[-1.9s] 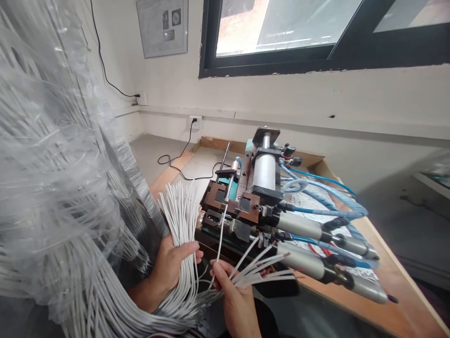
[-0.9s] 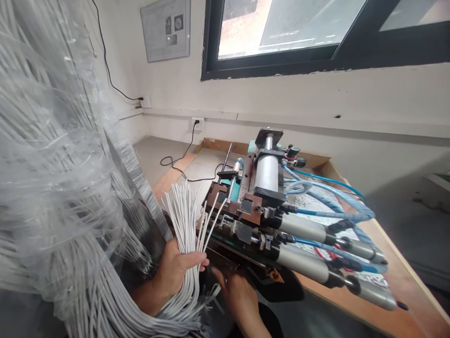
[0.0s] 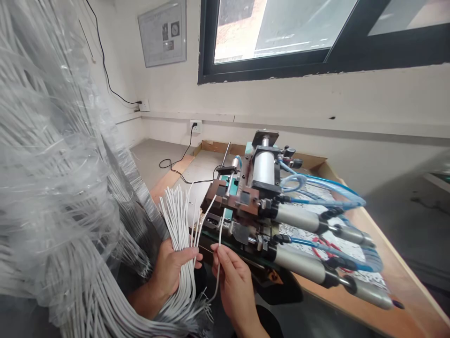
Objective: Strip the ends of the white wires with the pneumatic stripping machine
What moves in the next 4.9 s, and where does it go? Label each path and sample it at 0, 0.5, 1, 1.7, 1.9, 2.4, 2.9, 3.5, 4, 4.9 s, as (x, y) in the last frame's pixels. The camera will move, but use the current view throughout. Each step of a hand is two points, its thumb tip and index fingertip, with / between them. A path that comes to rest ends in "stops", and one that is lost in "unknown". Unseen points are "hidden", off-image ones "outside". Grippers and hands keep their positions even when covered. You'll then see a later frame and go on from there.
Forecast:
large bundle of white wires: (183, 243) (184, 243) (184, 245) (181, 238) (184, 238) (187, 231) (190, 237) (186, 234) stops
pair of white wires: (219, 249) (218, 246) (220, 259) (218, 266) hidden hidden hidden hidden hidden hidden
small bunch of white wires: hidden hidden hidden hidden hidden (216, 249) (216, 245) (223, 248) (214, 258) (226, 251)
left hand: (199, 248)/(193, 242) (201, 248)/(196, 242) (201, 251)/(197, 244) (198, 243)/(194, 237) (201, 242)/(198, 236) (202, 235)/(198, 230) (207, 243)/(201, 238) (200, 236)/(197, 232) (201, 241)/(198, 236) (202, 242)/(197, 233)
right hand: (220, 249)/(212, 247) (219, 239)/(212, 240) (214, 250)/(210, 249) (209, 263)/(204, 265) (203, 276)/(204, 271) (215, 248)/(210, 249) (214, 241)/(207, 242) (220, 240)/(216, 247) (201, 251)/(196, 250) (215, 240)/(211, 242)

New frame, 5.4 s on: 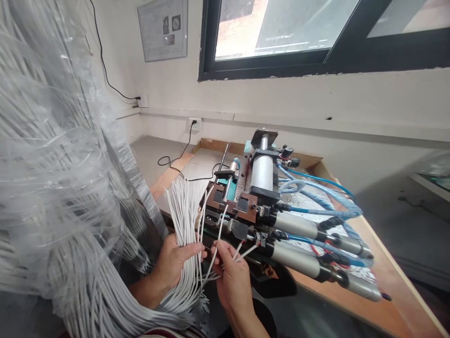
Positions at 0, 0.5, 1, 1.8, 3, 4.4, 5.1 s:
small bunch of white wires: (231, 258) (226, 249) (231, 252) (232, 258) (235, 255) (232, 257) (234, 251)
left hand: (204, 244)/(201, 240) (206, 250)/(202, 241) (199, 241)/(197, 238) (201, 249)/(200, 244) (201, 248)/(198, 243) (201, 252)/(202, 251) (199, 253)/(197, 250)
right hand: (218, 240)/(216, 243) (213, 235)/(207, 238) (217, 236)/(213, 242) (220, 243)/(212, 243) (223, 241)/(214, 250) (215, 242)/(210, 245) (219, 236)/(213, 239)

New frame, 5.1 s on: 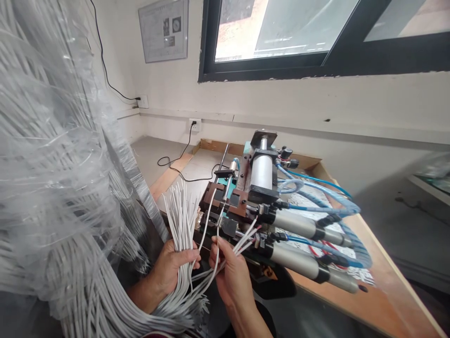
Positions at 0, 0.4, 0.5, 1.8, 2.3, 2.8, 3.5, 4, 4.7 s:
large bundle of white wires: (183, 243) (185, 245) (186, 245) (192, 252) (182, 242) stops
small bunch of white wires: (234, 251) (233, 263) (233, 263) (228, 263) (237, 267) (229, 248) (237, 269) (211, 270) hidden
left hand: (199, 253)/(197, 250) (199, 254)/(200, 252) (198, 251)/(200, 248) (204, 263)/(207, 260) (196, 246)/(195, 246) (200, 259)/(199, 255) (197, 250)/(196, 250) (197, 255)/(195, 254) (199, 251)/(198, 250)
right hand: (218, 236)/(212, 239) (216, 246)/(212, 250) (216, 247)/(213, 252) (206, 251)/(205, 259) (218, 253)/(215, 247) (211, 239)/(206, 240) (216, 257)/(211, 261) (205, 268)/(204, 269) (217, 243)/(212, 243)

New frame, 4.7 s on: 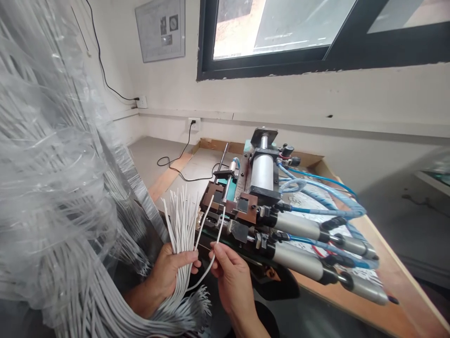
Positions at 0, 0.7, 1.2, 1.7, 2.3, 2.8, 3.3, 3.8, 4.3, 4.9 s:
large bundle of white wires: (182, 247) (188, 249) (186, 247) (186, 247) (187, 247) (185, 247) (182, 240) (185, 236) (188, 236) (187, 241)
small bunch of white wires: (216, 249) (223, 249) (224, 254) (226, 251) (230, 254) (229, 259) (232, 258) (237, 248) (234, 246) (235, 257)
left hand: (198, 254)/(197, 253) (203, 259)/(203, 257) (202, 256)/(200, 255) (203, 256)/(200, 255) (201, 253)/(202, 251) (201, 253)/(201, 257) (198, 245)/(196, 244) (202, 241)/(199, 239) (206, 243)/(204, 242) (202, 245)/(204, 243)
right hand: (216, 246)/(211, 245) (213, 242)/(207, 245) (216, 246)/(215, 254) (217, 237)/(216, 245) (215, 239)/(213, 244) (211, 244)/(206, 245) (214, 245)/(210, 245) (217, 234)/(216, 231) (217, 232)/(217, 237) (217, 242)/(212, 244)

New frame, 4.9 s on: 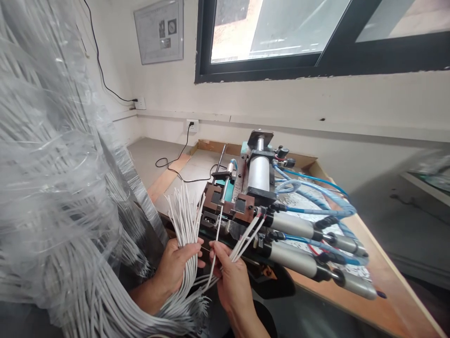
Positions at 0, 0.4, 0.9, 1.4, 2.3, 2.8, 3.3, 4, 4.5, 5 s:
small bunch of white wires: (233, 255) (228, 246) (235, 261) (231, 246) (227, 249) (235, 249) (228, 250) (230, 246) (235, 263) (233, 264)
left hand: (202, 244)/(203, 242) (205, 248)/(204, 248) (205, 251)/(206, 251) (206, 252)/(203, 255) (203, 250)/(205, 250) (202, 246)/(201, 243) (206, 251)/(206, 251) (205, 250)/(203, 251) (203, 249)/(203, 249) (204, 255)/(205, 255)
right hand: (216, 242)/(211, 244) (210, 237)/(205, 240) (215, 244)/(213, 244) (213, 237)/(209, 239) (206, 240)/(205, 246) (217, 235)/(214, 239) (211, 238)/(206, 240) (213, 233)/(207, 238) (214, 250)/(213, 257) (213, 249)/(210, 253)

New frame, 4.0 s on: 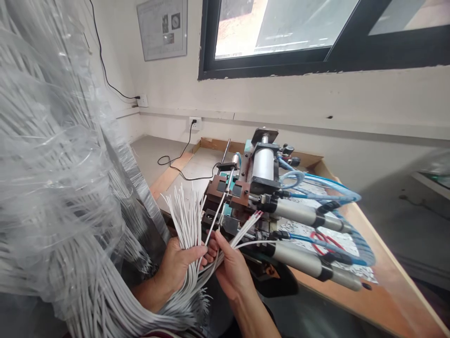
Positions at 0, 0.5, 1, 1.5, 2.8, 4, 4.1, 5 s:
small bunch of white wires: (233, 244) (238, 261) (236, 262) (238, 249) (238, 251) (226, 244) (230, 252) (231, 251)
left hand: (207, 248)/(205, 249) (205, 247)/(206, 247) (207, 252)/(207, 253) (206, 249)/(203, 247) (200, 240)/(202, 239) (206, 246)/(206, 247) (206, 246)/(206, 248) (208, 248)/(206, 251)
right hand: (215, 231)/(209, 236) (216, 248)/(215, 255) (215, 247)/(212, 251) (217, 238)/(216, 245) (219, 239)/(217, 244) (208, 239)/(207, 241) (212, 241)/(211, 244) (214, 241)/(210, 241)

